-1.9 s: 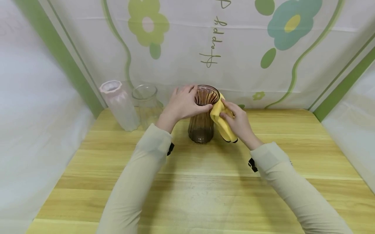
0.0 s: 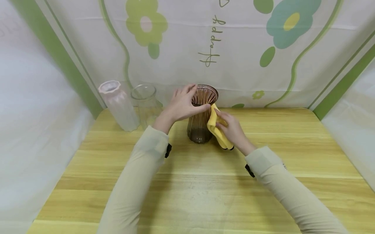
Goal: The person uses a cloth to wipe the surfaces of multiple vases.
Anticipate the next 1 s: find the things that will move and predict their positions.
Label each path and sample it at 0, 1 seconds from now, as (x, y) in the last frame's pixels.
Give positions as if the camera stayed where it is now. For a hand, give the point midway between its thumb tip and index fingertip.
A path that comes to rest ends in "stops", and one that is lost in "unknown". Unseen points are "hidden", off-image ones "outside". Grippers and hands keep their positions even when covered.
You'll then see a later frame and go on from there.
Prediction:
right hand: (216, 117) (218, 108)

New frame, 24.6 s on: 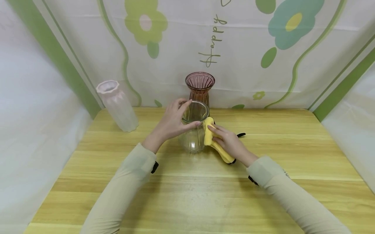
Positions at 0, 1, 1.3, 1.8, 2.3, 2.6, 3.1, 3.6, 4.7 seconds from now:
right hand: (210, 133) (210, 136) (210, 129) (208, 127) (210, 134) (209, 124) (207, 126) (209, 134) (208, 136)

